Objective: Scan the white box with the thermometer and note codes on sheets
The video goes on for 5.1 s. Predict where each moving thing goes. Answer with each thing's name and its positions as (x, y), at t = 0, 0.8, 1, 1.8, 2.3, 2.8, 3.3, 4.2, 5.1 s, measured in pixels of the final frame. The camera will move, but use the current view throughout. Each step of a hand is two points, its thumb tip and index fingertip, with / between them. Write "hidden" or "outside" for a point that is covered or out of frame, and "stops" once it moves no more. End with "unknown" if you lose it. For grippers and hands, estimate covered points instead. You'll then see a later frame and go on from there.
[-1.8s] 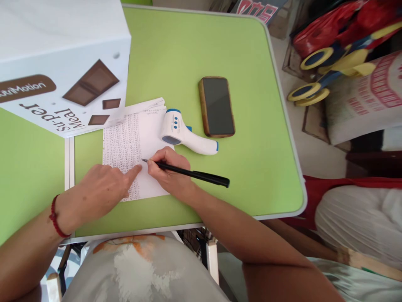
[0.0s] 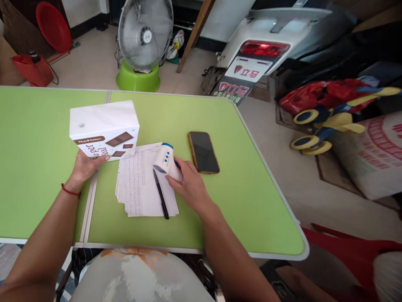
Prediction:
white NutriMotion box: (105, 131) (123, 146) (130, 152) (130, 151) (130, 151) (129, 152) (128, 150) (103, 131) (104, 132)
white and blue infrared thermometer: (168, 163) (145, 193) (143, 190) (143, 189) (144, 189) (144, 190) (142, 190) (172, 161) (174, 161)
left hand: (112, 156)/(102, 144) (117, 165)/(110, 155) (122, 167)/(113, 156) (122, 167)/(113, 156) (123, 167)/(113, 155) (124, 168)/(114, 153) (118, 166)/(114, 153) (105, 155)/(92, 140) (107, 167)/(92, 167)
right hand: (168, 176)/(170, 160) (138, 212)/(140, 206) (136, 210)/(139, 205) (136, 208)/(138, 204) (138, 208)/(139, 204) (137, 209)/(138, 202) (135, 209)/(137, 202) (179, 171)/(176, 155) (180, 170)/(176, 156)

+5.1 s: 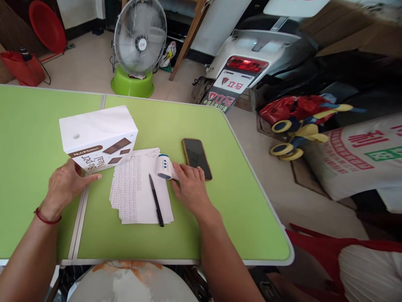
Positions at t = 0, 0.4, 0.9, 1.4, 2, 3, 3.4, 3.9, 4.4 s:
black pen: (156, 200) (156, 200) (156, 199) (200, 204) (175, 194) (171, 202) stops
left hand: (100, 175)/(84, 175) (124, 197)/(118, 193) (126, 208)/(130, 192) (130, 206)/(131, 190) (130, 205)/(136, 194) stops
right hand: (175, 178)/(171, 164) (148, 194)/(152, 190) (157, 192)/(144, 184) (180, 192)/(163, 189) (152, 191)/(154, 194) (149, 194)/(152, 198) stops

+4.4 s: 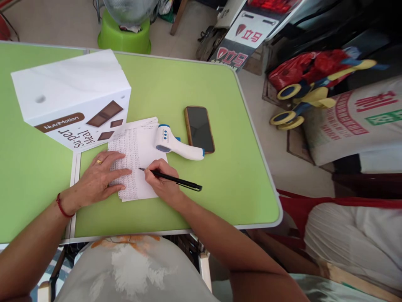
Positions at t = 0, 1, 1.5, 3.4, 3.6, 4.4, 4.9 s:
white NutriMotion box: (74, 100) (74, 100) (74, 100) (77, 107) (111, 128) stops
white and blue infrared thermometer: (175, 144) (175, 144) (175, 144) (157, 164) (141, 185) (137, 179) (137, 179)
black pen: (171, 179) (171, 178) (173, 178) (155, 180) stops
left hand: (125, 184)/(131, 173) (126, 186)/(131, 173) (125, 185)/(131, 173) (90, 150)/(78, 136) (101, 159)/(92, 141) (106, 158)/(97, 141) (106, 158)/(98, 141)
right hand: (146, 171)/(150, 175) (147, 171)/(151, 175) (149, 170)/(153, 175) (144, 186)/(144, 163) (133, 205)/(132, 193) (129, 196)/(131, 194) (130, 196)/(130, 194)

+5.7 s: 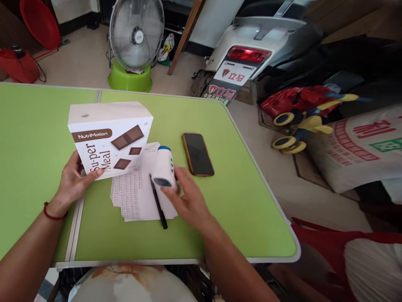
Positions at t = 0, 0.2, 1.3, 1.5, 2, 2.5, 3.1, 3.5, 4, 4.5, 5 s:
white NutriMotion box: (110, 139) (103, 136) (93, 127) stops
white and blue infrared thermometer: (165, 170) (170, 167) (174, 170) stops
black pen: (158, 202) (158, 202) (162, 184) (168, 186) (172, 198) (169, 195) (164, 196) (163, 196) (166, 195) (167, 195) (170, 195)
left hand: (105, 170)/(94, 156) (101, 167)/(88, 151) (87, 161)/(62, 162) (109, 180)/(100, 182) (129, 207)/(134, 191) stops
right hand: (163, 188)/(162, 171) (173, 175)/(174, 161) (163, 187)/(152, 176) (168, 187)/(155, 174) (155, 188)/(146, 185) (149, 189)/(150, 191) (146, 189)/(146, 192) (146, 189)/(146, 193) (148, 188)/(148, 192) stops

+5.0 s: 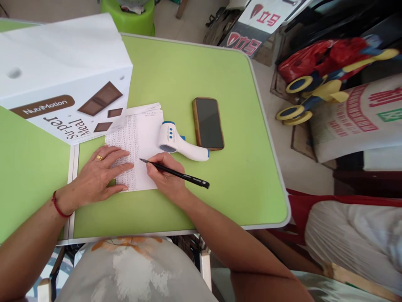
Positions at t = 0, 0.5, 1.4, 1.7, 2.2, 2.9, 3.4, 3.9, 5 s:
white NutriMotion box: (65, 77) (65, 77) (65, 77) (65, 77) (65, 77) (65, 77) (65, 77) (65, 77) (98, 118)
white and blue infrared thermometer: (179, 143) (179, 143) (179, 143) (179, 143) (179, 143) (179, 143) (179, 143) (179, 143) (153, 191)
black pen: (175, 173) (174, 174) (177, 173) (174, 172) (173, 173) (172, 174) (167, 176) (156, 175) (156, 175)
right hand: (149, 164)/(150, 167) (149, 166)/(149, 169) (151, 164)/(151, 168) (150, 165)/(150, 168) (148, 165)/(149, 169) (148, 164)/(149, 170) (154, 162)/(145, 157) (180, 153)/(167, 142) (139, 223)/(149, 210)

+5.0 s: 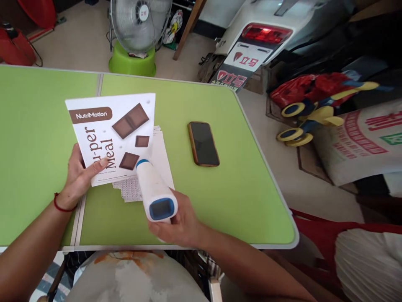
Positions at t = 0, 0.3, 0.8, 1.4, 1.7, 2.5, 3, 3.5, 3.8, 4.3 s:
white NutriMotion box: (113, 138) (121, 144) (125, 144) (125, 144) (124, 144) (102, 121) (98, 116) (95, 113) stops
white and blue infrared thermometer: (156, 195) (149, 194) (145, 190) (143, 189) (142, 189) (172, 163) (175, 155) stops
black pen: (158, 186) (158, 186) (158, 186) (158, 186) (158, 186) (158, 186) (158, 186) (158, 186) (158, 186) (166, 182)
left hand: (107, 161)/(96, 145) (113, 164)/(104, 149) (115, 163)/(106, 150) (115, 163)/(106, 150) (115, 164)/(106, 149) (104, 158)/(95, 144) (104, 151)/(93, 130) (97, 153)/(70, 135) (122, 177)/(119, 171) (131, 196)/(137, 180)
right hand: (143, 224)/(153, 214) (137, 215)/(138, 206) (135, 211)/(134, 203) (134, 210)/(135, 208) (134, 209)/(135, 207) (160, 186)/(159, 176) (179, 163)/(175, 151) (178, 166)/(176, 153) (164, 172)/(163, 166) (161, 179)/(156, 162)

